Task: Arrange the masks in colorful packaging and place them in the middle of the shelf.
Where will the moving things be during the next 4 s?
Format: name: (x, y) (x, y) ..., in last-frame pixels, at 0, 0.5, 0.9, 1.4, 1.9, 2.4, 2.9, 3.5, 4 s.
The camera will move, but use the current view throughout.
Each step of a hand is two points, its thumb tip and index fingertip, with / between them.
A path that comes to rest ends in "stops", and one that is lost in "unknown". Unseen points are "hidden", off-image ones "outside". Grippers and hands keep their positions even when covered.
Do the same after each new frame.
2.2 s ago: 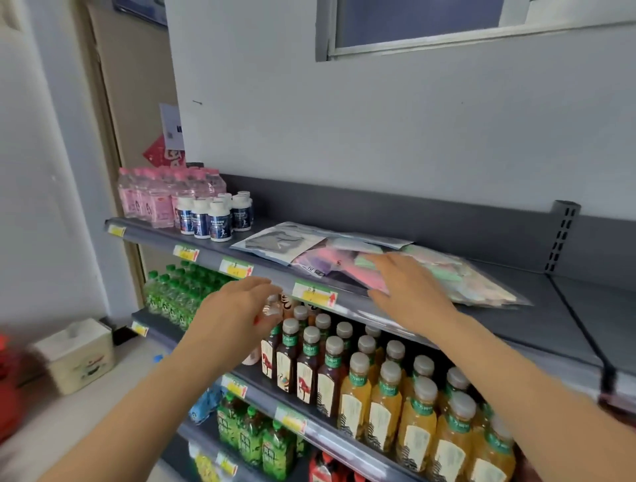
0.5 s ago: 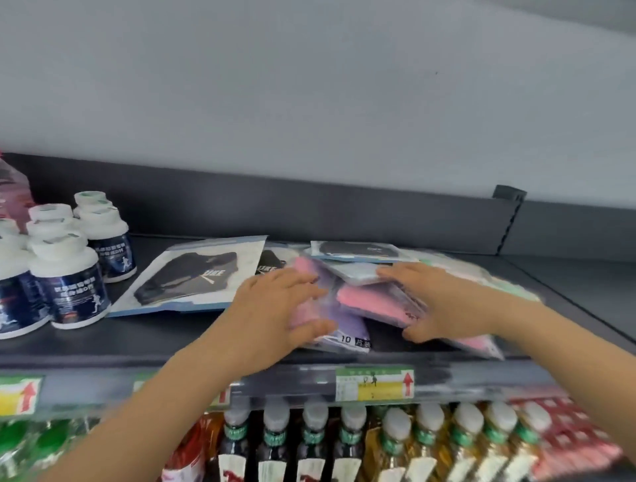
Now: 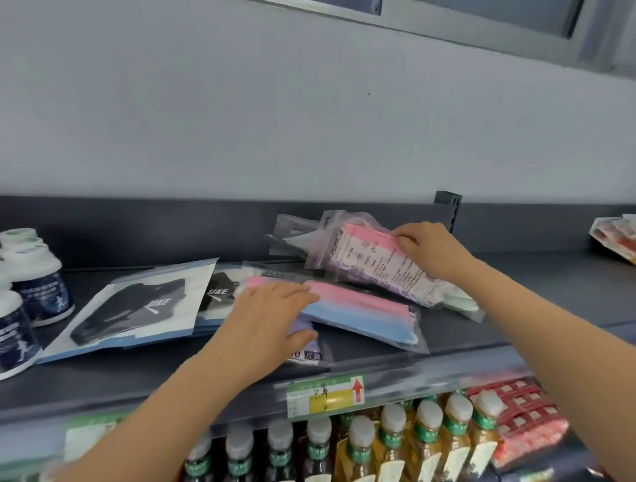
blue and pink mask packs: (333, 310) (338, 314) (284, 317) (283, 315) (273, 306) (273, 292) (260, 283) (258, 238) (265, 245)
pink and purple mask pack: (383, 263) (391, 271) (376, 308) (405, 313) (405, 313) (405, 313) (405, 313) (380, 315) (377, 271)
left hand: (319, 330)/(324, 286) (303, 321)/(320, 320) (235, 303)/(274, 287) (276, 319)/(230, 274) (240, 308)/(237, 286) (282, 329)/(280, 305) (282, 270)/(287, 275) (250, 300)/(217, 232) (265, 307)/(273, 264)
right hand: (400, 234)/(385, 238) (409, 271)/(410, 253) (369, 333)/(367, 297) (343, 335)/(335, 305) (301, 313)/(288, 308) (284, 334)/(285, 296) (310, 339)/(290, 296) (397, 329)/(398, 307) (400, 274)/(405, 287)

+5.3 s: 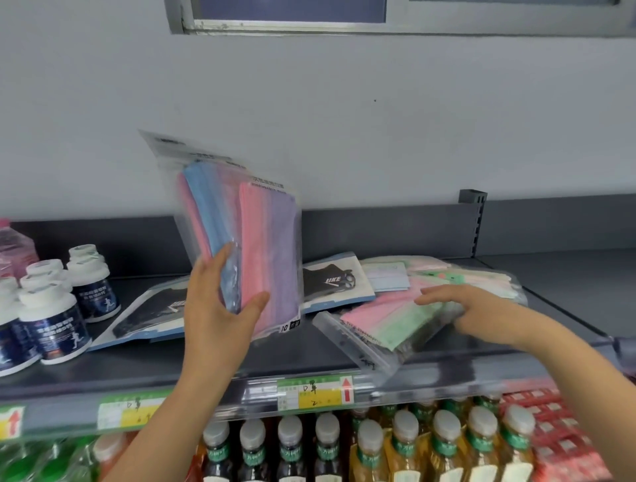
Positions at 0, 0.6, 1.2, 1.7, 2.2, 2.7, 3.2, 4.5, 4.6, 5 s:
blue and pink mask packs: (214, 229) (257, 224) (303, 262) (284, 243) (266, 226) (249, 209) (228, 192) (265, 189) (245, 182) (133, 185)
pink and purple mask pack: (268, 253) (318, 249) (383, 245) (379, 235) (398, 235) hidden hidden hidden hidden hidden
green and pink mask pack: (393, 320) (443, 233) (331, 263) (335, 273) (346, 274) (290, 231) (269, 215) (301, 207) (284, 202) (191, 210)
cream mask packs with green label: (487, 283) (487, 283) (487, 283) (487, 283) (487, 283) (487, 283) (487, 283) (453, 296) (468, 296) (481, 298)
pale blue mask pack with green label: (386, 276) (386, 276) (386, 276) (386, 276) (386, 276) (386, 276) (377, 266) hidden hidden hidden
left hand: (266, 291)/(233, 241) (301, 284)/(292, 243) (333, 301)/(355, 300) (349, 300)/(337, 282) (343, 289)/(340, 279) (308, 259)/(282, 237) (284, 239)/(258, 216) (319, 236)/(295, 219) (303, 232)/(274, 212) (217, 243)/(183, 221)
right hand: (458, 325)/(410, 304) (457, 243)/(467, 268) (363, 317)/(351, 279) (362, 326)/(380, 264) (395, 311)/(393, 297) (378, 298)/(383, 272) (370, 280)/(389, 254) (426, 301)/(424, 297) (399, 299)/(396, 275) (299, 315)/(301, 285)

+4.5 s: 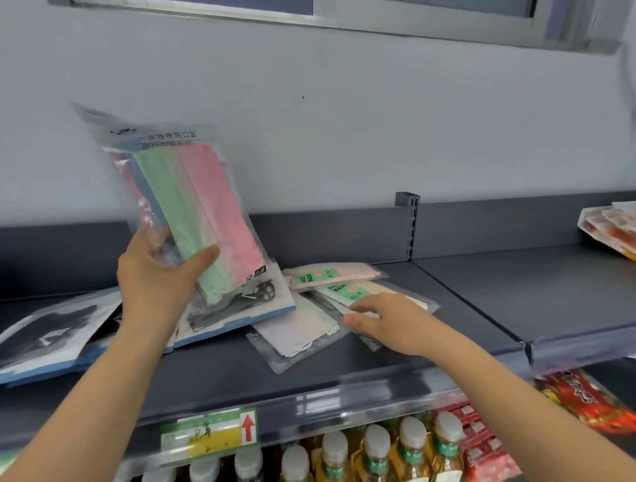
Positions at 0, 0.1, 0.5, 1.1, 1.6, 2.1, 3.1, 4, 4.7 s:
blue and pink mask packs: (141, 194) (112, 185) outside outside outside outside hidden hidden hidden
pink and purple mask pack: hidden hidden hidden hidden hidden hidden (516, 232) outside hidden
green and pink mask pack: (199, 214) (176, 208) (27, 222) outside outside outside (448, 283) outside (635, 259)
black mask pack: (237, 303) (237, 303) (229, 298) (311, 291) (349, 288) stops
stack of black mask packs: (55, 336) (55, 336) (55, 336) (55, 336) (55, 336) (80, 326) (143, 314) stops
cream mask packs with green label: (378, 303) (390, 304) (406, 301) stops
left hand: (217, 247)/(185, 229) (196, 243)/(159, 221) (68, 264)/(14, 237) (25, 281)/outside outside outside (455, 328)/(381, 223) outside (633, 257)/(592, 254)
right hand: (340, 315)/(344, 308) (309, 315)/(313, 287) (206, 337)/(215, 301) (316, 286)/(327, 290) (135, 340)/(141, 296) (124, 322)/(103, 328) (458, 306)/(463, 263) outside outside

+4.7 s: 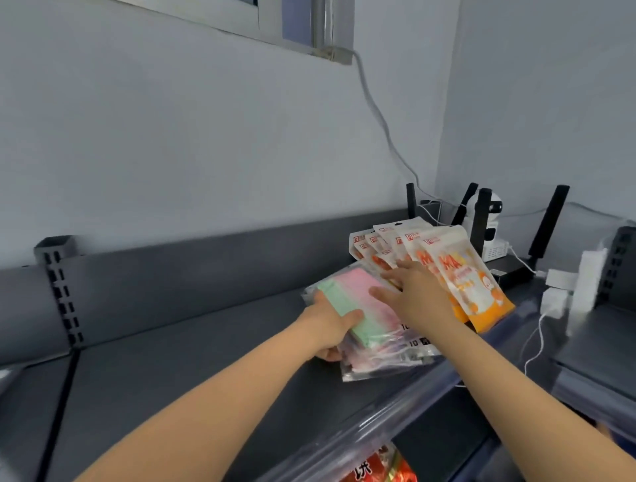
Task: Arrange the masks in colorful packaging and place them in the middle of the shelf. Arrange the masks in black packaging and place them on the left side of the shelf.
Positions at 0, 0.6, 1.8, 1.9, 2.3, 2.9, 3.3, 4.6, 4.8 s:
green and pink mask pack: (366, 306) (378, 295) hidden hidden hidden hidden hidden hidden hidden
left hand: (360, 306)/(332, 301) (385, 295)/(347, 283) outside unknown
right hand: (370, 286)/(380, 269) (395, 332)/(399, 287) outside/(20, 481) outside unknown

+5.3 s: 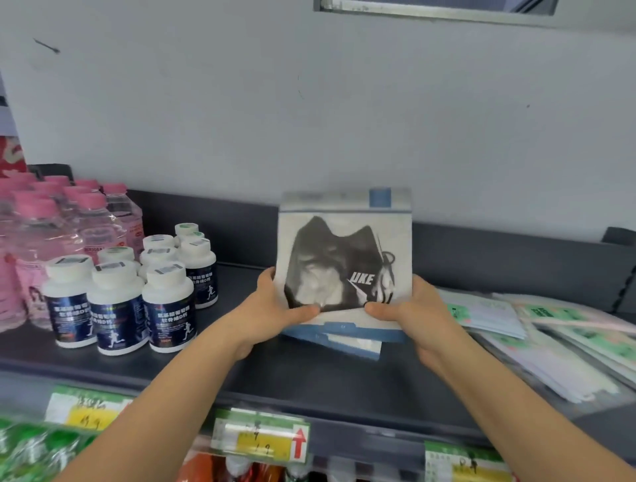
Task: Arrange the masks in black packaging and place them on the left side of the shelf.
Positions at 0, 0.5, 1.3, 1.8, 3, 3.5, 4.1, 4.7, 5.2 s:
black mask pack: (343, 263) (361, 285) (609, 301) outside outside outside outside outside outside
stack of black mask packs: (343, 298) (361, 298) outside outside outside outside outside outside outside
cream mask packs with green label: (601, 348) (601, 348) (601, 348) (601, 348) (601, 348) (601, 348) (601, 348) (601, 348) (613, 360)
left hand: (320, 303)/(285, 265) (325, 286)/(280, 233) (625, 375)/(600, 244) outside outside outside outside outside (612, 389)/(538, 357)
right hand: (362, 313)/(371, 284) (376, 324)/(413, 264) outside unknown

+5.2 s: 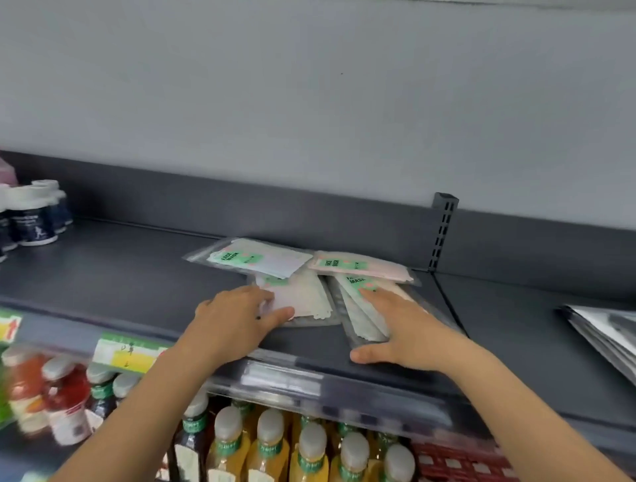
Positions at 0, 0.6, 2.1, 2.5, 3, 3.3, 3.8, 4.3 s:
cream mask packs with green label: (376, 303) (366, 267) (253, 266) stops
pale pink mask pack with green label: (360, 265) (360, 265) (381, 289) (397, 315) (399, 315) (415, 270) (337, 262) (292, 273)
left hand: (292, 308)/(276, 289) (277, 310)/(277, 294) (265, 296)/(282, 276) (283, 300)/(278, 291) (277, 298)/(277, 279) (278, 302)/(277, 282) (284, 300)/(281, 281) (249, 299)/(263, 289)
right hand: (347, 355)/(360, 282) (382, 271)/(364, 249) (356, 314)/(374, 278) (393, 348)/(398, 303) (416, 327)/(403, 288) (434, 277)/(422, 251) (333, 246)/(320, 224) (240, 332)/(258, 280)

